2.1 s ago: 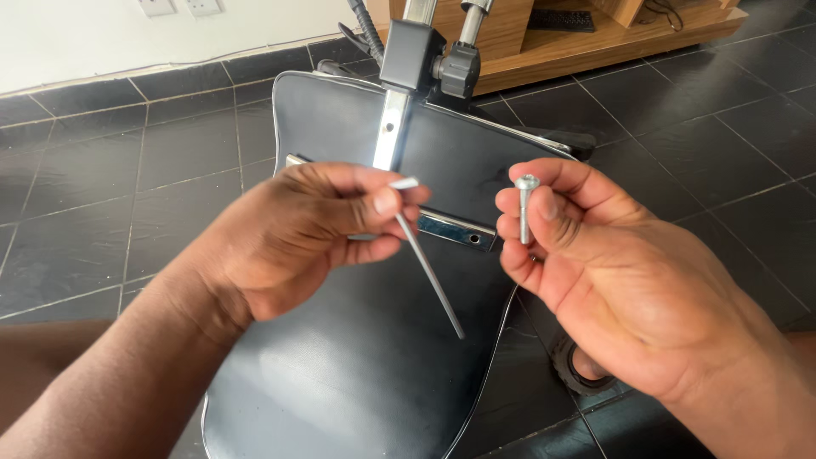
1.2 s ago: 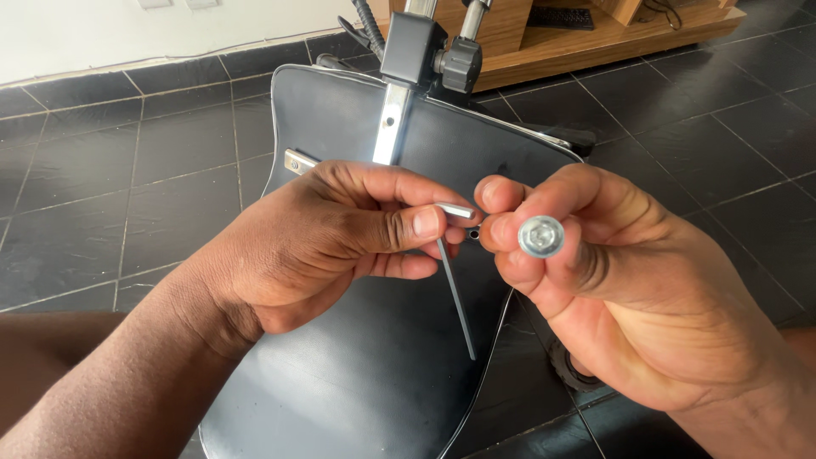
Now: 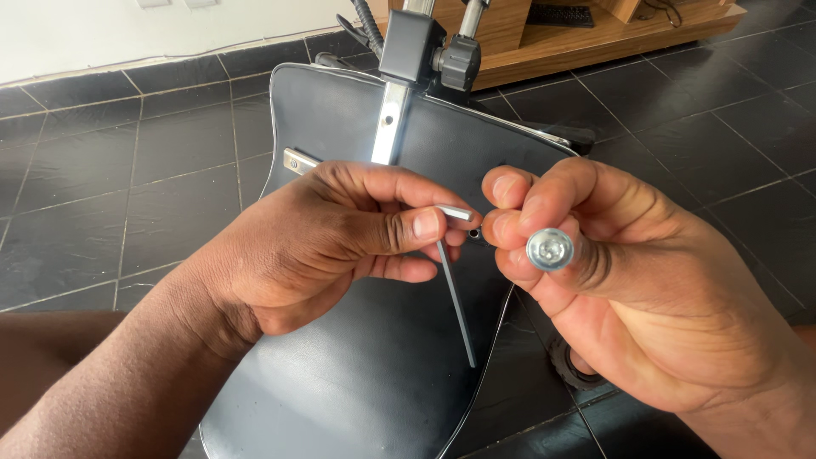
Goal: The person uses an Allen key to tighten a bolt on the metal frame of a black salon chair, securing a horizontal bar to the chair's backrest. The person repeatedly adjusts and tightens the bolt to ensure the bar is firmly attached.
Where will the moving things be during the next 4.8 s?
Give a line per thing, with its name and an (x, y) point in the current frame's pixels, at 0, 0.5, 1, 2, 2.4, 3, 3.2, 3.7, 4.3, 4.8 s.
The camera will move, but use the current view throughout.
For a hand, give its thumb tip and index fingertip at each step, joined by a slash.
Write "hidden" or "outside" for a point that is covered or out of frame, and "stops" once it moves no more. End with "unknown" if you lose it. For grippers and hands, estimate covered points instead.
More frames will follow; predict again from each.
silver L-shaped Allen key: (453, 287) (440, 277) (441, 280) (422, 274) (418, 269) (419, 269) (419, 269) (447, 247) (468, 236) (440, 215)
silver socket-head bolt: (548, 250) (503, 235) (501, 232) (431, 212) (439, 199) (477, 208) (474, 210) (442, 183) (433, 180) (422, 163)
left hand: (434, 212)/(463, 220) (423, 198)/(449, 209) (422, 199)/(447, 211) (408, 195)/(426, 212) (402, 188)/(419, 206) (399, 190)/(419, 203) (401, 190)/(421, 203) (404, 171)/(421, 182) (439, 169)/(438, 183) (427, 161)/(434, 171)
right hand: (557, 244)/(553, 237) (555, 226)/(527, 214) (552, 225)/(525, 213) (478, 211)/(451, 202) (471, 199)/(449, 189) (480, 210)/(464, 200) (479, 210)/(464, 198) (471, 196)/(471, 187) (456, 212)/(458, 186) (438, 222)/(440, 186)

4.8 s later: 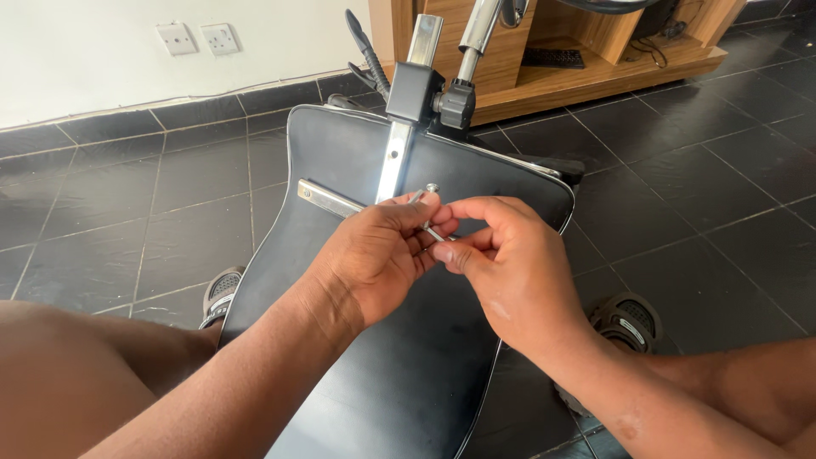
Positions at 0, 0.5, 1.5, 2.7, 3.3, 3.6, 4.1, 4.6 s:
silver L-shaped Allen key: (442, 240) (474, 215) hidden (513, 257) (540, 263) (538, 264) (534, 261) (526, 272)
silver socket-head bolt: (426, 193) (398, 231) hidden (454, 248) (481, 238) (476, 230) (472, 236) (461, 222)
left hand: (430, 191)/(436, 199) (396, 194)/(414, 182) (430, 276)/(347, 222) (470, 255)/(452, 241) (469, 234)/(467, 223) (459, 221)/(458, 215) (466, 244)/(463, 239) (457, 223)/(459, 222)
right hand: (440, 246)/(442, 213) (458, 232)/(454, 195) (507, 258)/(491, 219) (466, 246)/(459, 251) (495, 234)/(495, 233) (494, 234)/(493, 234) (493, 228)/(486, 221) (471, 247)/(473, 239)

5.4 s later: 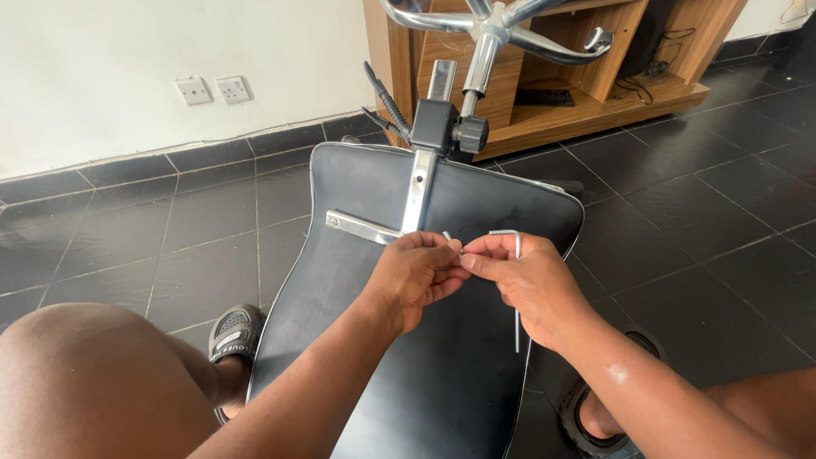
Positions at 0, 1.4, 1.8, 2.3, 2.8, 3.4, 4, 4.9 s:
silver L-shaped Allen key: (518, 283) (510, 287) (507, 291) (497, 284) (497, 296) (493, 286) (483, 284) (479, 300)
silver socket-head bolt: (453, 242) (453, 238) (447, 249) (449, 266) (452, 273) (422, 276) (404, 259) (378, 235)
left hand: (458, 239)/(455, 248) (451, 236)/(456, 233) (452, 241)/(449, 253) (446, 246)/(449, 253) (443, 257)/(448, 252) (416, 255)/(426, 256) (392, 255)/(384, 238) (376, 253)/(373, 225)
right hand: (466, 258)/(464, 257) (465, 254)/(462, 251) (461, 259)/(460, 257) (477, 250)/(462, 246) (470, 239)/(459, 256) (498, 224)/(471, 241) (484, 234)/(463, 240) (498, 254)/(473, 252)

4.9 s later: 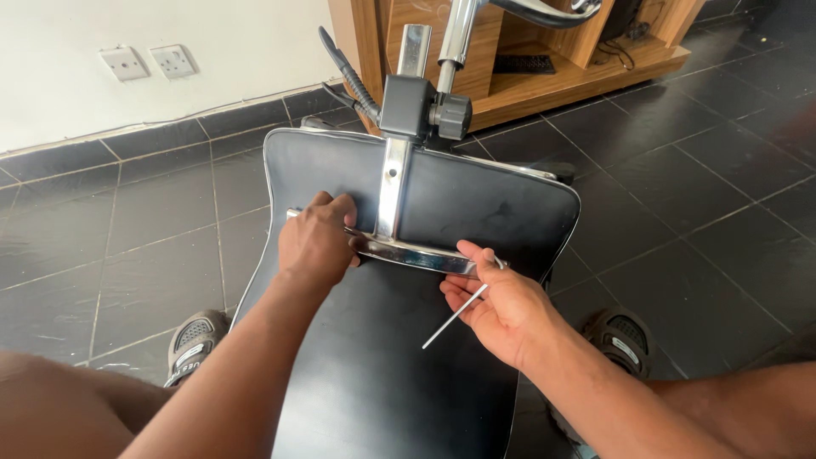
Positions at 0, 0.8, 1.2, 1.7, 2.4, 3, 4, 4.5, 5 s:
silver L-shaped Allen key: (469, 302) (508, 305) (515, 305) (514, 327) (513, 324) (524, 317) (391, 266) (386, 262) (364, 279)
silver socket-head bolt: (353, 233) (372, 251) hidden hidden hidden hidden hidden (355, 302) (342, 314)
black salon chair with chrome frame: (385, 270) (415, 279) (418, 284) (414, 283) (429, 289) (429, 286) (446, 288) stops
left hand: (352, 254)/(346, 223) (383, 257)/(376, 241) (388, 270)/(378, 251) (320, 250)/(316, 227) (340, 233)/(317, 251) (325, 234)/(321, 245) (340, 258)/(338, 283) (377, 250)/(380, 266) (357, 270)/(359, 278)
right hand: (489, 250)/(460, 248) (525, 250)/(497, 250) (533, 249)/(515, 259) (476, 249)/(477, 266) (520, 257)/(505, 272) (512, 253)/(503, 270) (385, 275)/(388, 286) (387, 273)/(382, 280) (370, 288)/(364, 284)

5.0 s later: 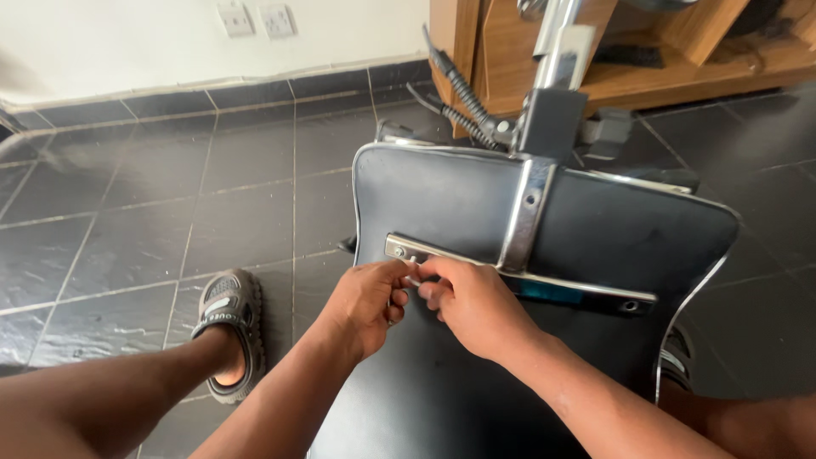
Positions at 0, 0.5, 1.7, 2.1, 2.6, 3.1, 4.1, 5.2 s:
silver L-shaped Allen key: (418, 279) (413, 277) (415, 277) (414, 276) (418, 263) (437, 253) (453, 254) (457, 251)
silver socket-head bolt: (389, 310) (381, 292) (379, 300) (377, 304) (385, 291) (383, 290) (401, 295) (402, 297)
left hand: (411, 267)/(411, 276) (389, 257)/(406, 264) (393, 253)/(405, 263) (395, 255)/(402, 264) (394, 253)/(399, 255) (394, 248)/(398, 254) (396, 247)/(412, 260) (398, 247)/(414, 259)
right hand: (423, 290)/(417, 283) (422, 283)/(425, 291) (421, 280)/(425, 291) (424, 272)/(425, 279) (423, 260)/(449, 248) (467, 227)/(457, 235) stops

